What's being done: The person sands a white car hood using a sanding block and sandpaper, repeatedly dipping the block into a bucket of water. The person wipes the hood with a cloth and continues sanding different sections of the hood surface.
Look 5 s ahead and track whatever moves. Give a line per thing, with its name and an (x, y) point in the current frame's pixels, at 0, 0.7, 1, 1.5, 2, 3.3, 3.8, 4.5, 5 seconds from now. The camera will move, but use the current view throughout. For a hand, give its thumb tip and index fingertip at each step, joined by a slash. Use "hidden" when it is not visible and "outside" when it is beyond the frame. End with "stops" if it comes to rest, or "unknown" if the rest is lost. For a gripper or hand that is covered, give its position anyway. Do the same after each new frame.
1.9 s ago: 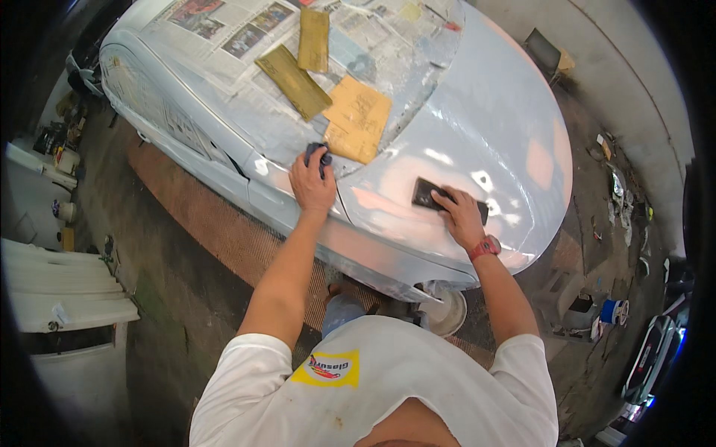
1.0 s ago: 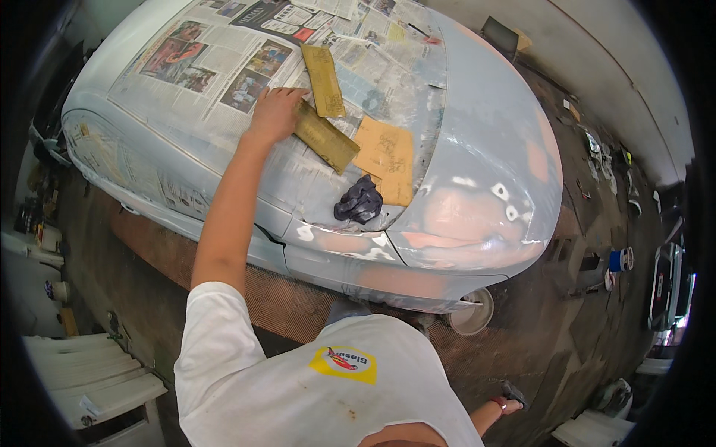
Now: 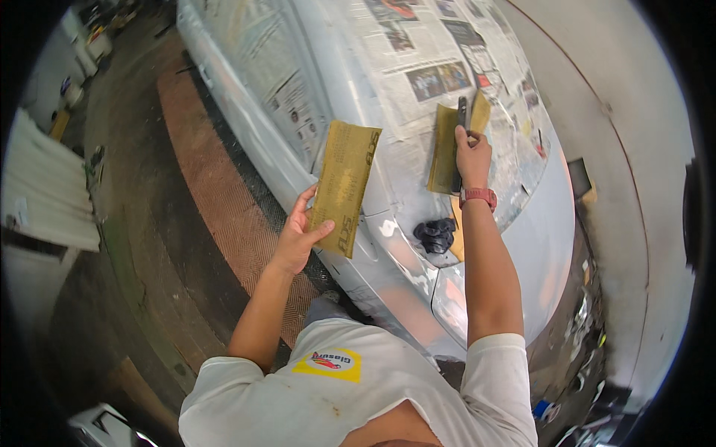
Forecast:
black sanding block: (461, 140) (451, 151) (464, 196) (481, 316) (478, 401) (478, 364) (466, 349) (461, 361) (446, 411)
olive-yellow sandpaper sheet: (343, 188) (373, 202) (376, 198) (478, 296) (482, 398) (455, 330) (437, 162) (417, 123) (417, 123)
olive-yellow sandpaper sheet: hidden hidden hidden hidden hidden (452, 342) (474, 316) (457, 329) (450, 406)
left hand: (332, 222)/(319, 188) (326, 229)/(344, 203) (362, 231)/(362, 205) (458, 316)/(464, 294) (471, 395)/(471, 389) (444, 329)/(449, 326) (428, 162)/(425, 161) (454, 328)/(456, 328) (442, 419)/(446, 409)
right hand: (456, 129)/(469, 135) (438, 147)/(468, 138) (472, 185)/(484, 169) (479, 306)/(495, 297) (478, 396)/(493, 389) (478, 356)/(481, 348) (469, 340)/(472, 333) (454, 353)/(476, 347) (454, 412)/(463, 403)

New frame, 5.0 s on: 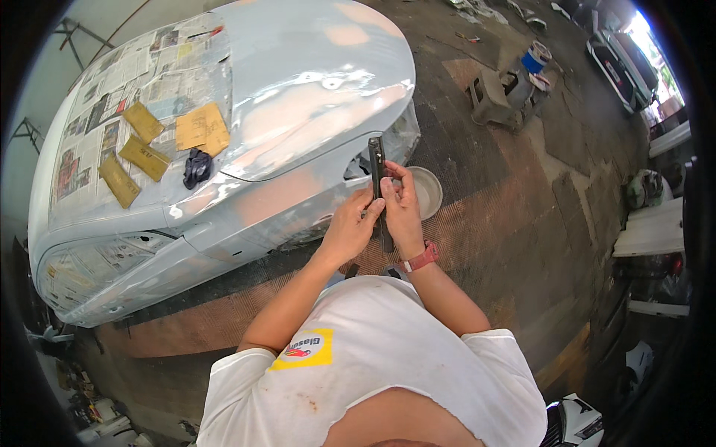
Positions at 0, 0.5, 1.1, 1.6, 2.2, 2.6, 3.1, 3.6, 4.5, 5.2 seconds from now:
black sanding block: (379, 190) (435, 212) (440, 212) (435, 209) (446, 219) (462, 207) (465, 207) (460, 207) (429, 194) (309, 166)
olive-yellow sandpaper sheet: (373, 184) (429, 208) (434, 209) (411, 202) (424, 203) (427, 195) (436, 204) (437, 206) (413, 194) (303, 171)
left hand: (381, 200)/(382, 188) (443, 219)/(430, 202) (448, 216)/(437, 200) (405, 195)/(409, 193) (428, 203)/(426, 193) (424, 195)/(426, 186) (425, 190)/(433, 189) (441, 203)/(440, 191) (414, 204)/(425, 201) (276, 182)/(265, 169)
right hand: (383, 180)/(385, 164) (445, 196)/(441, 185) (450, 195)/(445, 186) (458, 187)/(441, 181) (452, 187)/(450, 174) (457, 211)/(467, 187) (457, 214)/(467, 188) (453, 216)/(466, 193) (424, 212)/(442, 192) (328, 183)/(314, 155)

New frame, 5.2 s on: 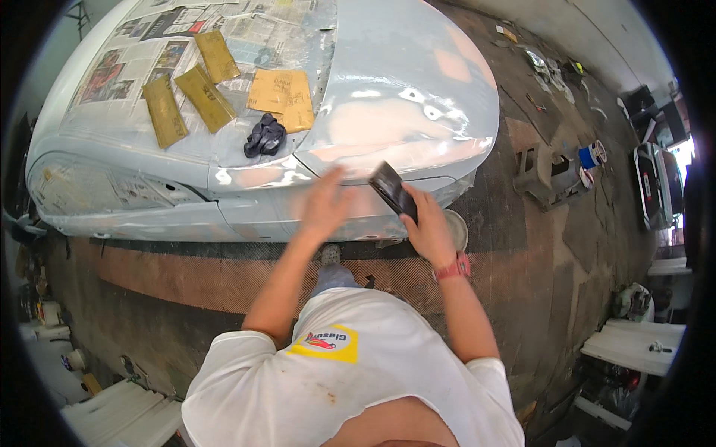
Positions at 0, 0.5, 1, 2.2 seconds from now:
black sanding block: (395, 193) (354, 129) (384, 123) hidden
dark crumpled cloth: (265, 136) (272, 136) (447, 199) (417, 254)
olive-yellow sandpaper sheet: (386, 194) (352, 138) (388, 134) hidden
left hand: (352, 192)/(343, 172) (265, 147)/(266, 129) (425, 178)/(434, 159) (392, 172)/(421, 146)
right hand: (406, 218)/(406, 186) (355, 135)/(345, 119) (467, 195)/(456, 188) (411, 254)/(414, 252)

